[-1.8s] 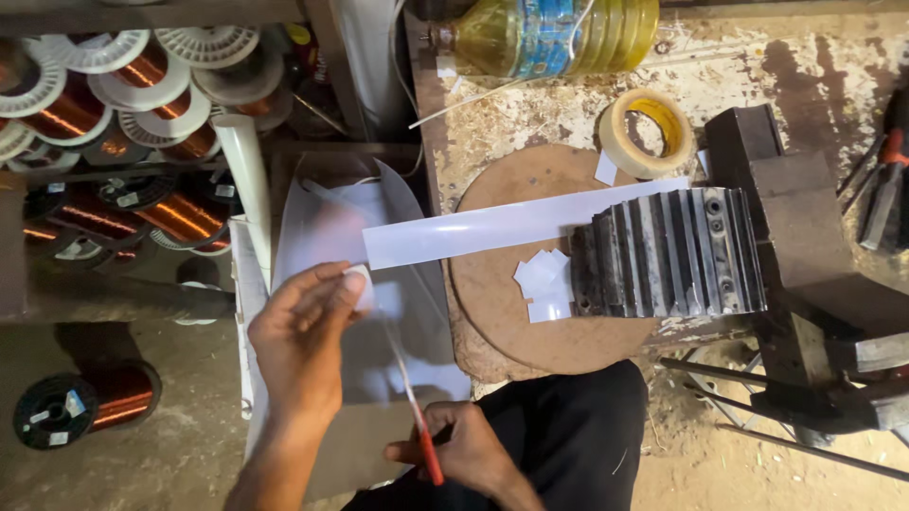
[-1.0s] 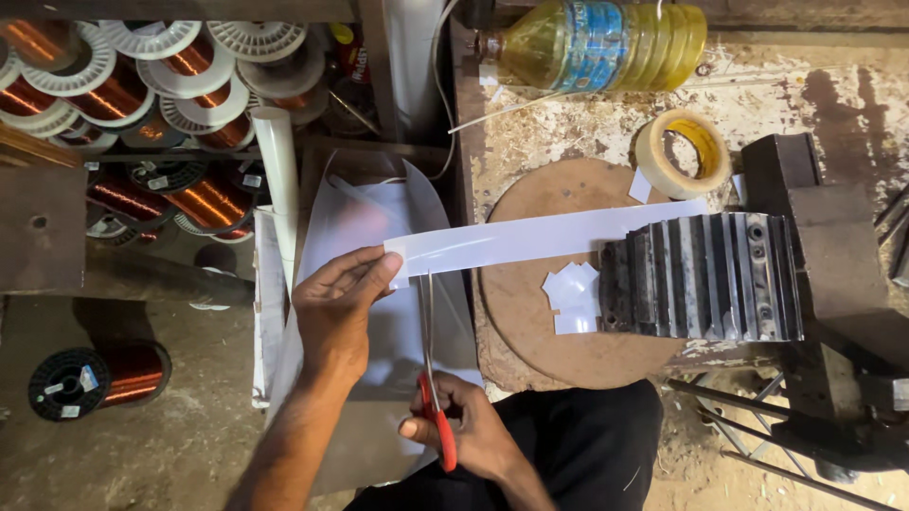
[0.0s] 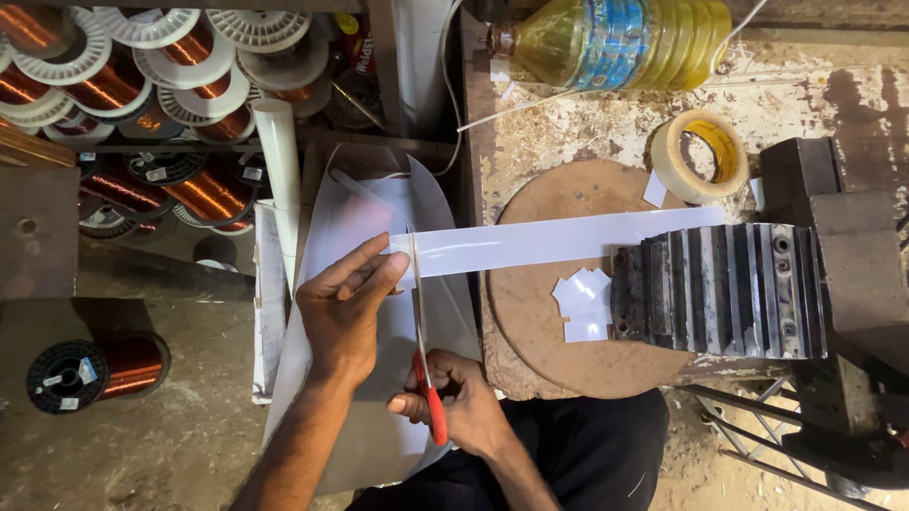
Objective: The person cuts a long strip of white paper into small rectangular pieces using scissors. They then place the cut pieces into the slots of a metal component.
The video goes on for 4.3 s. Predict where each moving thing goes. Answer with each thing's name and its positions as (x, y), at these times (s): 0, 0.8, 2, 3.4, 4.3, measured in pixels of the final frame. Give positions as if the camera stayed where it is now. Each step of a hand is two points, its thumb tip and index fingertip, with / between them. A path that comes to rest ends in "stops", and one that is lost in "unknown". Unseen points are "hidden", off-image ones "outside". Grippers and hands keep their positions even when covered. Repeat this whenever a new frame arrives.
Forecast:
red-handled scissors: (425, 362) (424, 360) (423, 362) (451, 383) (426, 383)
long white paper strip: (557, 238) (558, 235) (574, 240) (488, 241) (543, 264)
small white paper template piece: (402, 264) (400, 266) (585, 338) (367, 276) (393, 297)
left hand: (396, 267)/(385, 241) (399, 267)/(385, 240) (596, 329)/(592, 312) (359, 297)/(353, 279) (383, 301)/(373, 285)
right hand: (395, 404)/(411, 388) (391, 400)/(421, 399) (450, 414)/(452, 402) (448, 434)/(476, 416) (398, 443)/(410, 412)

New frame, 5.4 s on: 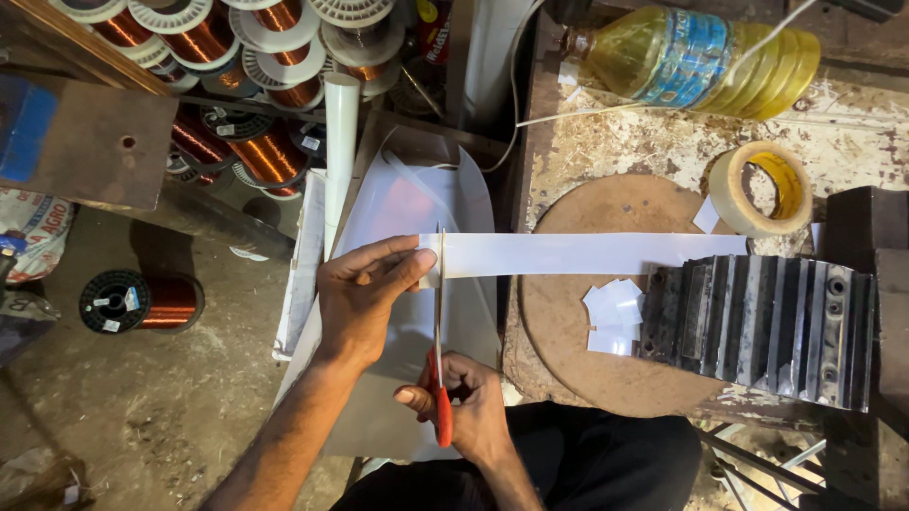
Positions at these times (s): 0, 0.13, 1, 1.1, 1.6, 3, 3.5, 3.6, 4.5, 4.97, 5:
red-handled scissors: (439, 361) (439, 358) (425, 395) (440, 419) (468, 413) (456, 353) (452, 355) (452, 360) (455, 400) (447, 401) (446, 400)
long white paper strip: (582, 254) (584, 254) (597, 254) (597, 254) (589, 255) (595, 251) (595, 250) (604, 252) (590, 239) (554, 247) (555, 248)
small white paper template piece: (429, 263) (431, 263) (576, 352) (595, 345) (437, 266) (451, 259) (445, 258) (445, 257) (451, 262) (442, 256) (438, 257)
small cut white paper rectangle: hidden hidden hidden hidden hidden hidden hidden (445, 239) (576, 272) stops
left hand: (422, 264)/(414, 242) (423, 264)/(415, 243) (587, 345)/(584, 330) (593, 348)/(592, 327) (432, 264)/(432, 251) (447, 258)/(438, 236) (443, 259)/(433, 237) (440, 253)/(432, 231) (447, 254)/(443, 239) (442, 253)/(423, 228) (437, 255)/(416, 226)
right hand: (400, 396)/(421, 391) (400, 393)/(422, 392) (421, 454)/(439, 447) (430, 456)/(442, 449) (435, 453)/(453, 438) (416, 385)/(441, 388) (414, 388)/(440, 393) (415, 398)/(437, 398) (431, 444)/(466, 449) (422, 439)/(456, 445) (421, 439)/(455, 445)

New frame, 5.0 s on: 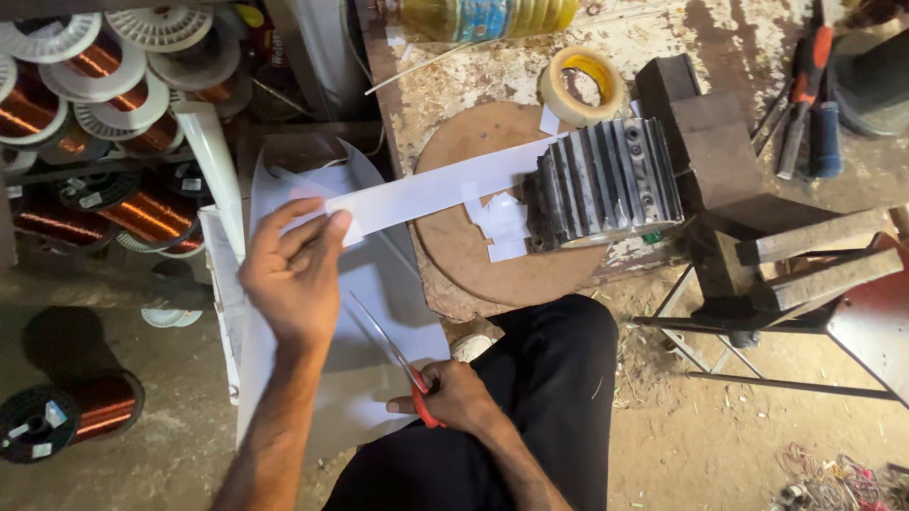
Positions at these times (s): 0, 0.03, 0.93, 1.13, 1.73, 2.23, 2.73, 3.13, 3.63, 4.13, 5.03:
red-handled scissors: (406, 369) (406, 369) (392, 349) (372, 328) (366, 324) (368, 326) (373, 349) (354, 350) (356, 326) (377, 352) (409, 349)
small white paper template piece: (345, 226) (342, 228) (327, 239) (326, 238) (326, 240) (327, 243) (335, 242) (327, 241) (317, 239) (307, 238) (340, 241)
left hand: (343, 222)/(320, 207) (339, 225)/(313, 208) (316, 239)/(310, 228) (317, 239)/(310, 226) (319, 241)/(308, 225) (319, 244)/(310, 226) (329, 241)/(325, 227) (491, 238)/(486, 226) (463, 266)/(470, 250) (301, 238)/(293, 222) (330, 235)/(325, 226)
right hand: (394, 410)/(428, 405) (393, 410)/(427, 405) (368, 392)/(379, 373) (349, 376)/(366, 357) (341, 366)/(363, 357) (341, 363)/(372, 362) (356, 384)/(382, 381) (353, 400)/(383, 389) (359, 389)/(386, 379) (365, 390)/(399, 386) (384, 391)/(404, 384)

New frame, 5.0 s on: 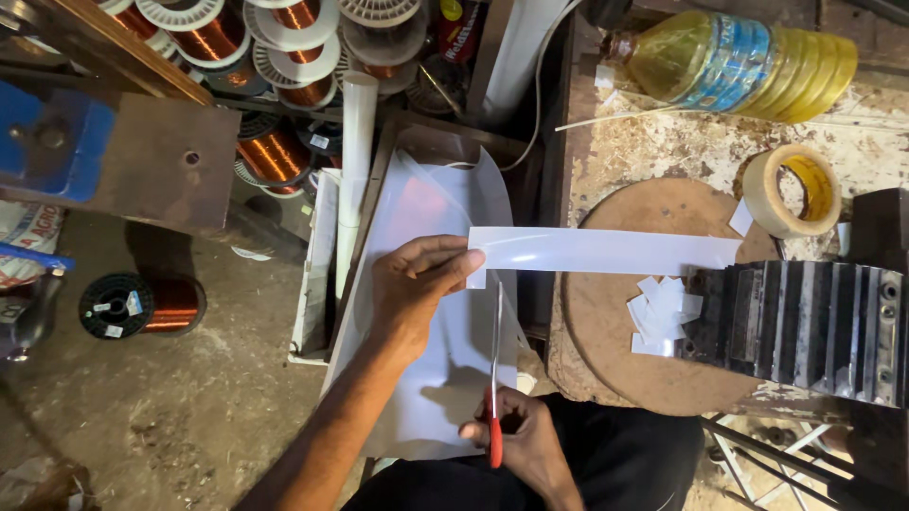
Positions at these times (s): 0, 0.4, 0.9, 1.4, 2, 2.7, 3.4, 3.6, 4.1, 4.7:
red-handled scissors: (494, 390) (488, 350) (483, 346) (483, 346) (464, 374) (471, 380) (496, 381) (498, 370) (491, 328) (490, 330)
long white paper strip: (604, 251) (605, 254) (607, 256) (608, 256) (621, 255) (621, 255) (623, 248) stops
small white paper template piece: (476, 268) (478, 266) (481, 264) (480, 266) (502, 286) (463, 281) (505, 247) (503, 236) stops
left hand: (470, 261)/(464, 245) (473, 264)/(465, 247) (477, 263)/(469, 236) (477, 266)/(467, 238) (501, 283)/(494, 265) (462, 274)/(455, 258) (501, 246)/(493, 230) (497, 235)/(490, 218) stops
right hand: (460, 427)/(477, 421) (454, 396)/(467, 368) (446, 380)/(466, 372) (444, 377)/(472, 385) (435, 394)/(462, 400) (445, 413)/(483, 422) (463, 416)/(484, 421) (462, 406)/(474, 385) (456, 363)/(468, 356) (454, 362)/(475, 367)

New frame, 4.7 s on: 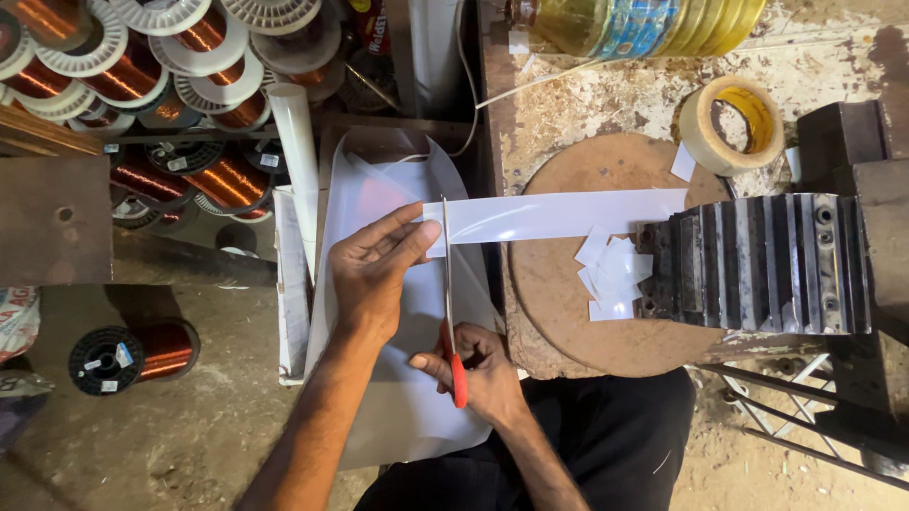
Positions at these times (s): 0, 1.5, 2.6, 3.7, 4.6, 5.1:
red-handled scissors: (450, 325) (404, 337) (461, 318) (455, 318) (441, 345) (471, 320)
long white paper strip: (554, 216) (557, 212) (553, 208) (555, 214) (576, 208) (565, 208)
small white paper template piece: (435, 233) (563, 314) (442, 229) (444, 236) (457, 253) (462, 228)
left hand: (429, 231)/(420, 207) (561, 310)/(558, 289) (435, 231)/(428, 215) (442, 239)/(429, 211) (453, 249)/(448, 233) (454, 225)/(442, 211)
right hand: (417, 364)/(442, 364) (399, 393)/(424, 384) (436, 370)/(444, 347) (418, 358)/(443, 356) (424, 385)/(457, 379) (453, 373)/(455, 343)

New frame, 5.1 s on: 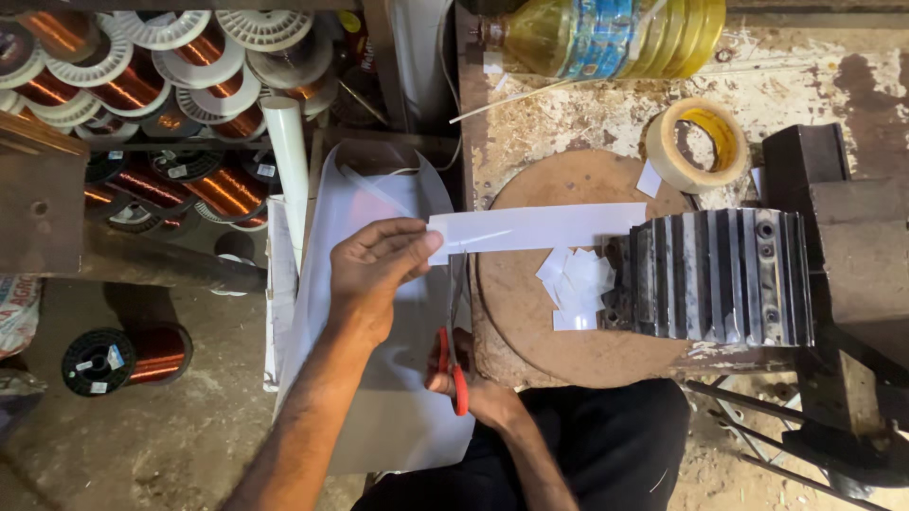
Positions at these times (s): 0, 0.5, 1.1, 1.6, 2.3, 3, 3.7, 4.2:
red-handled scissors: (450, 335) (446, 324) (446, 326) (446, 326) (432, 403) (393, 432) (434, 410) (469, 386)
long white paper strip: (537, 227) (536, 229) (535, 230) (537, 229) (513, 240) stops
small white paper template piece: (438, 244) (437, 243) (435, 244) (437, 246) (512, 316) hidden hidden hidden
left hand: (429, 241)/(420, 227) (428, 242)/(424, 229) (429, 244)/(423, 221) (432, 247)/(425, 222) (515, 314)/(510, 292) outside outside outside
right hand: (429, 386)/(435, 357) (412, 377)/(429, 357) (408, 376)/(433, 363) (407, 368)/(437, 367) (439, 418)/(446, 410) (370, 470)/(413, 465) (405, 423)/(438, 434) (442, 415)/(479, 413)

